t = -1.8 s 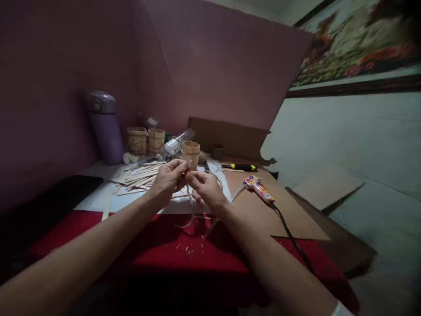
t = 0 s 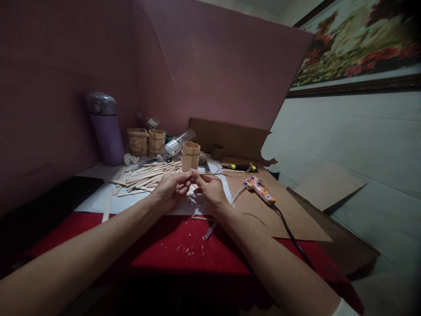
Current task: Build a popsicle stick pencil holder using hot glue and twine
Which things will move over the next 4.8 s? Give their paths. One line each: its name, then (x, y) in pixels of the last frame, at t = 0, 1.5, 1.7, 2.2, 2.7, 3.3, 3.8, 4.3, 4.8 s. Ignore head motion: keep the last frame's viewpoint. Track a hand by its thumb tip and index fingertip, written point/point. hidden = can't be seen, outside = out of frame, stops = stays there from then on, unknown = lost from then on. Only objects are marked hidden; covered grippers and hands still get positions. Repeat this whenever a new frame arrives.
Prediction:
length of braided twine: (191, 181) (175, 181) (175, 183) (175, 178) (176, 176) (183, 171) (184, 169) (187, 166) (189, 168)
left hand: (193, 173)/(191, 178) (175, 160)/(170, 163) (169, 159)/(166, 161) (157, 152)/(155, 157) (168, 150)/(163, 158) (183, 155)/(181, 162) (184, 153)/(180, 163) (182, 150)/(181, 160) (191, 162)/(187, 164)
right hand: (188, 171)/(187, 174) (177, 205)/(184, 213) (178, 205)/(186, 212) (186, 202)/(193, 209) (186, 189)/(187, 190) (183, 175)/(187, 182) (185, 173)/(187, 179) (192, 172)/(188, 176) (195, 172)/(189, 174)

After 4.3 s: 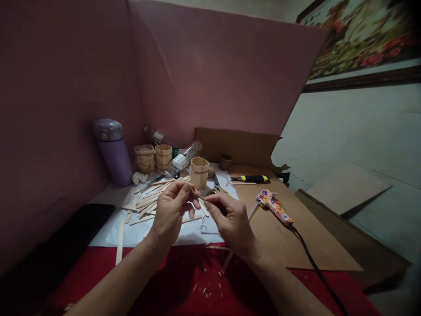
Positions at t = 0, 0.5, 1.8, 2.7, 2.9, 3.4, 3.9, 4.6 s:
length of braided twine: (201, 197) (203, 199) (206, 200) (206, 192) (203, 192) (202, 187) (197, 183) (219, 184)
left hand: (195, 183)/(194, 190) (204, 193)/(200, 193) (211, 202)/(206, 204) (197, 193)/(195, 188) (194, 189)/(193, 186) (193, 186)/(192, 185) (191, 182)/(189, 183) unknown
right hand: (206, 202)/(202, 205) (210, 203)/(203, 205) (211, 200)/(207, 206) (215, 195)/(213, 196) (216, 195)/(214, 198) (215, 193)/(207, 191) (206, 186)/(206, 195) (222, 181)/(218, 187)

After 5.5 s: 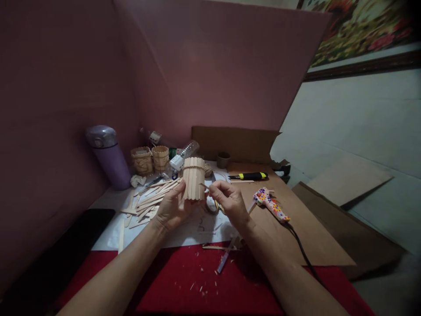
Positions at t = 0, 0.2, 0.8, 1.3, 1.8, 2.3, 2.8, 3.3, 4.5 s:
length of braided twine: (205, 187) (203, 194) (202, 195) (203, 195) (200, 193) (199, 193) (196, 192) (193, 192) (194, 186)
left hand: (188, 179)/(195, 180) (192, 181)/(199, 181) (197, 186)/(201, 179) (201, 189)/(202, 178) (198, 185)/(203, 186) (194, 184)/(202, 186) (188, 183)/(198, 180) (184, 181)/(197, 178) (183, 179)/(200, 178)

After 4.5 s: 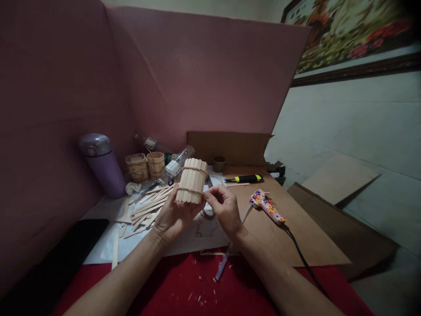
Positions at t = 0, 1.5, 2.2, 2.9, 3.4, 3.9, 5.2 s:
popsicle stick pencil holder: (191, 182) (184, 183) (171, 175) (179, 180) (190, 183) (189, 184) (175, 177)
length of braided twine: (191, 191) (202, 191) (226, 204) stops
floral hot glue gun: (266, 205) (266, 205) (257, 199) (265, 198) (247, 191) (215, 199) (245, 193)
left hand: (179, 185)/(197, 183) (178, 183)/(185, 183) (165, 175)/(173, 177) (176, 178)/(177, 184) (185, 187)/(191, 182) (187, 192)/(190, 183) (171, 183)/(175, 179)
right hand: (204, 192)/(206, 198) (215, 188)/(214, 195) (244, 181)/(238, 178) (260, 199)/(264, 202) (242, 203)/(245, 207) (210, 209)/(223, 229) (249, 200)/(247, 201)

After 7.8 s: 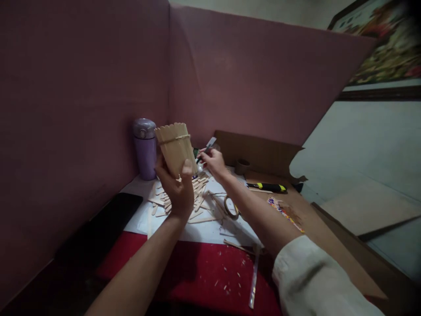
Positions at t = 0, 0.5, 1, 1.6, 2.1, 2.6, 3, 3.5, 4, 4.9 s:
popsicle stick pencil holder: (176, 150) (212, 184) (217, 183) (217, 183) (217, 185) (240, 177) (246, 182) (241, 184) (240, 184) (243, 181)
blue pen: (207, 149) (233, 187) (230, 195) (242, 196) (249, 202) (275, 203) (280, 214) (278, 213) (277, 213) (281, 209)
left hand: (189, 160)/(167, 150) (218, 185)/(211, 180) (231, 183)/(227, 185) (233, 197)/(229, 199) (217, 194)/(210, 184) (230, 184)/(232, 182) (239, 191)/(240, 179) (240, 191)/(237, 185) (242, 195)/(238, 186) (242, 200)/(240, 183)
right hand: (198, 148)/(198, 145) (234, 193)/(234, 200) (230, 199)/(227, 208) (242, 194)/(240, 190) (244, 197)/(244, 190) (263, 200)/(264, 195) (259, 207)/(265, 205) (260, 205)/(257, 198) (258, 204)/(255, 198) (260, 202)/(259, 200)

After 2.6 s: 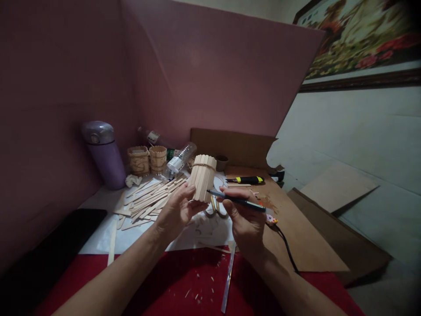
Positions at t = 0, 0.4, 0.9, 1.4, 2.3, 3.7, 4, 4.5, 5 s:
blue pen: (237, 201) (243, 212) (241, 211) (242, 211) (245, 207) (247, 206) (243, 207) (242, 208) (249, 207)
left hand: (197, 186)/(201, 183) (203, 193)/(208, 179) (206, 193)/(206, 186) (208, 197)/(207, 186) (207, 202)/(208, 184) (205, 202)/(207, 183) (204, 200)/(208, 177) (206, 202)/(209, 185) (204, 200)/(209, 184)
right hand: (226, 200)/(227, 195) (224, 208)/(229, 205) (225, 205)/(221, 199) (225, 204)/(220, 198) (226, 202)/(224, 199) (228, 200)/(225, 201) (224, 202)/(222, 201) (223, 202)/(221, 201) (231, 199)/(228, 201)

